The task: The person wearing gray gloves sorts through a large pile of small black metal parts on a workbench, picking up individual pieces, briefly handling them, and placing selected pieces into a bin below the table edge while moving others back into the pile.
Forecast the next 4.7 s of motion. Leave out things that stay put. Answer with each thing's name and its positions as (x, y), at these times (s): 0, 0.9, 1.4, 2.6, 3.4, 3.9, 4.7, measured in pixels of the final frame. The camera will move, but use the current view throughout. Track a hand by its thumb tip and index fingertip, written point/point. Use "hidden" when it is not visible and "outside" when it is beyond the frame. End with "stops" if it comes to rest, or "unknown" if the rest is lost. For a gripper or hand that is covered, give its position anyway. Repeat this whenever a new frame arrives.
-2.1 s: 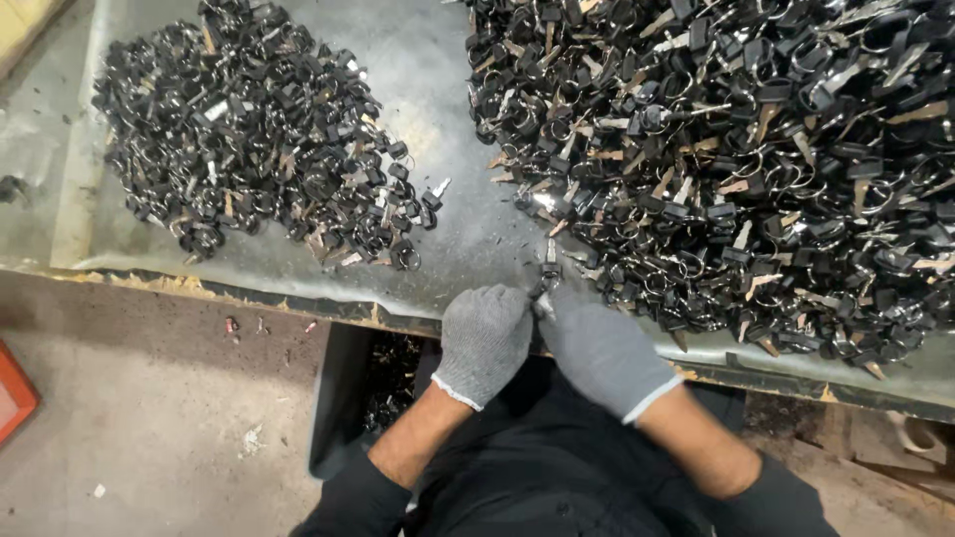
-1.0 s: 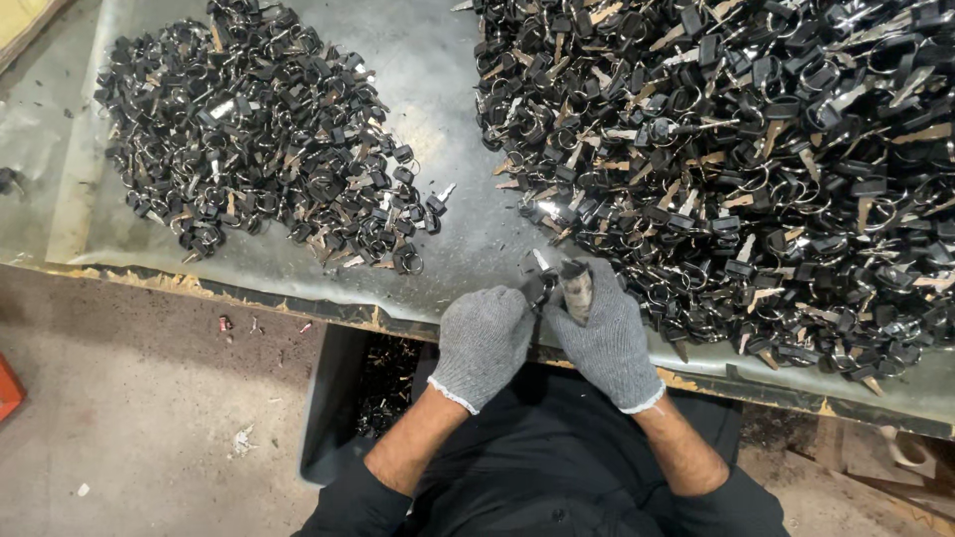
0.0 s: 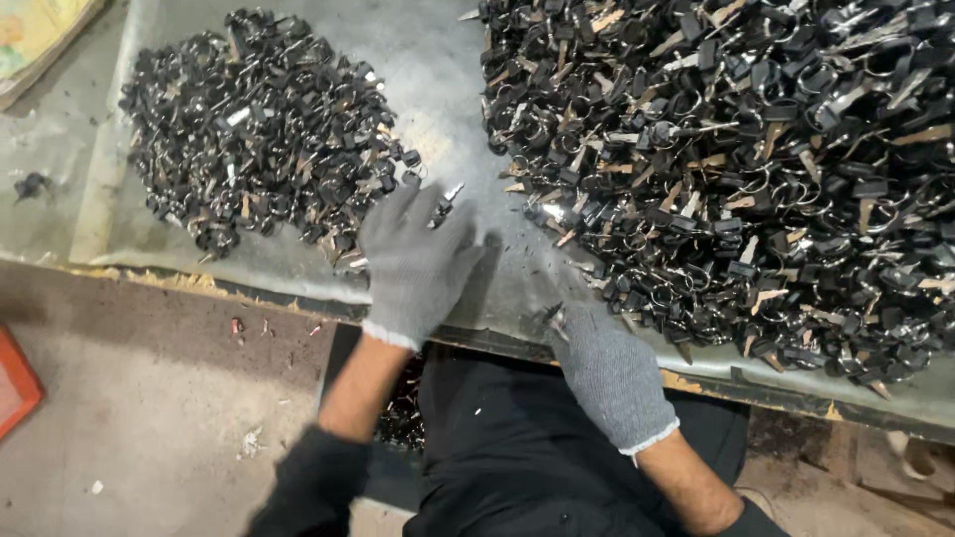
black-headed keys on a ring: (443, 206) (404, 178) stops
black-headed keys on a ring: hidden (544, 270) (548, 300) (548, 289) (558, 296) (551, 297) (557, 303)
left hand: (473, 251)/(464, 215) (529, 276)/(528, 238) (527, 303)/(535, 274) (539, 310)/(537, 298) (538, 315)/(533, 313) (531, 318)/(535, 279) (539, 328)/(531, 327)
right hand: (553, 337)/(566, 307) (558, 345)/(581, 307) (562, 341)/(587, 328) (560, 322)/(580, 315) (575, 320)/(588, 280) (570, 342)/(580, 319) (575, 336)/(581, 320)

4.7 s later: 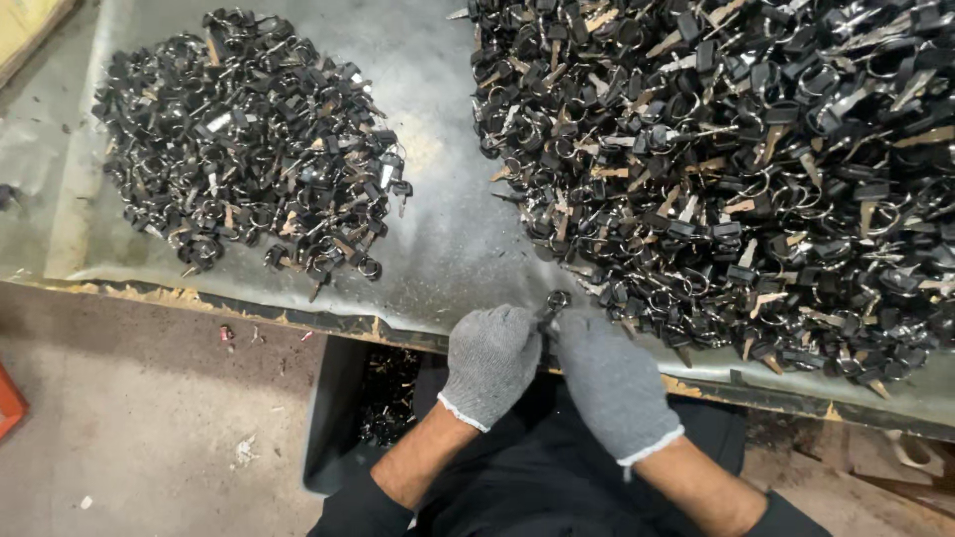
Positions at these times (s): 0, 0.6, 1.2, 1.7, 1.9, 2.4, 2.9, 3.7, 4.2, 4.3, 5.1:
small metal trimming knife: (554, 327) (577, 315) (570, 318) (557, 312) (545, 307) (550, 306) (555, 304) (547, 303) (546, 299) (556, 290) (550, 302)
black-headed keys on a ring: (554, 306) (541, 282) (544, 274) (539, 297) (538, 292) (542, 291) (547, 289) (543, 288) (533, 290) (534, 290) (535, 302)
left hand: (536, 332)/(529, 331) (512, 316)/(497, 294) (533, 296)/(531, 259) (534, 313)/(524, 298) (528, 314)/(527, 301) (524, 305)/(522, 303) (527, 314)/(527, 303) (528, 315)/(529, 302) (518, 316)/(530, 285) (520, 317)/(525, 294) (515, 310)/(505, 315)
right hand: (572, 339)/(579, 322) (573, 337)/(589, 311) (571, 346)/(586, 316) (552, 335)/(565, 269) (551, 327)/(566, 307) (563, 314)/(574, 307) (560, 321)/(570, 276) (557, 319)/(575, 269) (537, 329)/(547, 310) (549, 319)/(564, 287) (550, 334)/(572, 312)

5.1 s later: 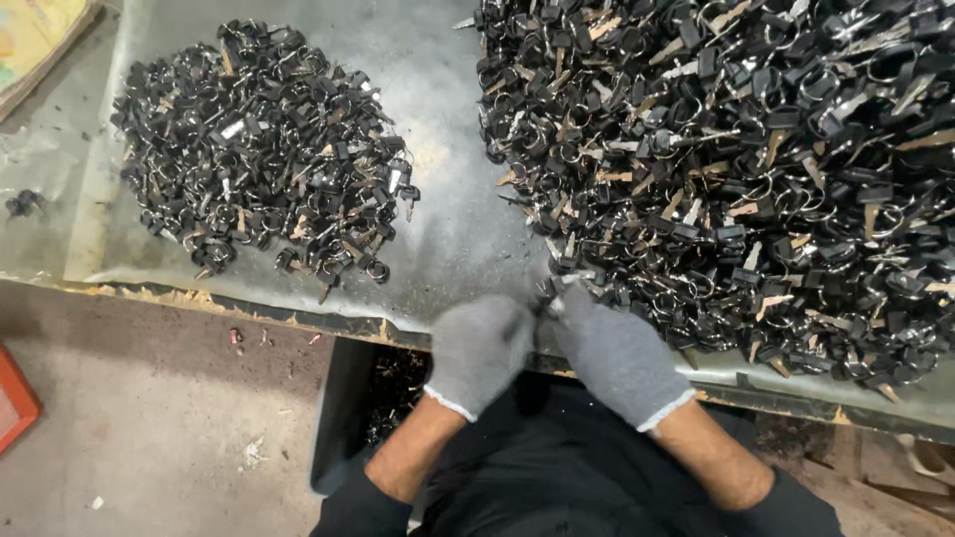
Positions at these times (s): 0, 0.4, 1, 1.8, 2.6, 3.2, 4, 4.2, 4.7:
small metal trimming knife: (555, 306) (579, 310) (566, 310) hidden (550, 310) (559, 312) stops
black-headed keys on a ring: (540, 306) (400, 231) stops
black-headed keys on a ring: hidden hidden (546, 282) (551, 289) (552, 291) (541, 293) (551, 296) stops
left hand: (520, 314)/(511, 318) (571, 275)/(554, 252) (533, 308)/(527, 296) (523, 309)/(524, 306) (527, 317)/(535, 303) (527, 319)/(532, 308) (531, 323)/(527, 314) (533, 326)/(523, 322) (536, 320)/(521, 323)
right hand: (555, 338)/(578, 315) (575, 335)/(588, 290) (576, 341)/(581, 290) (568, 310)/(578, 299) (561, 319)/(577, 315) (559, 333)/(571, 290) (562, 338)/(578, 293) (568, 334)/(577, 313) (552, 335)/(572, 314)

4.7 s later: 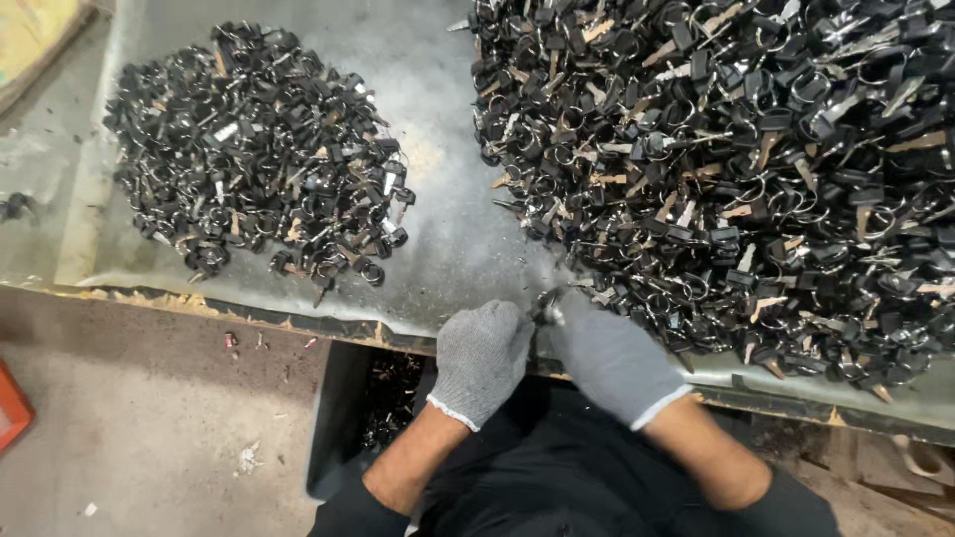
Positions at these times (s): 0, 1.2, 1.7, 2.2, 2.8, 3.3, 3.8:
small metal trimming knife: (555, 313) (546, 284) (542, 299) (556, 305) (551, 318) (557, 312) (561, 330)
black-headed keys on a ring: (545, 306) (531, 287) (531, 288) (542, 291) (546, 293) (550, 300) (551, 316)
left hand: (531, 324)/(516, 327) (519, 311)/(524, 298) (520, 317)/(523, 302) (525, 314)/(529, 286) (529, 322)/(525, 313) (531, 329)/(522, 329) (530, 329)/(521, 326)
right hand: (548, 339)/(567, 318) (546, 318)/(562, 271) (562, 313)/(561, 261) (556, 332)/(570, 311) (553, 336)/(573, 320) (566, 333)/(578, 309) (561, 357)/(579, 338)

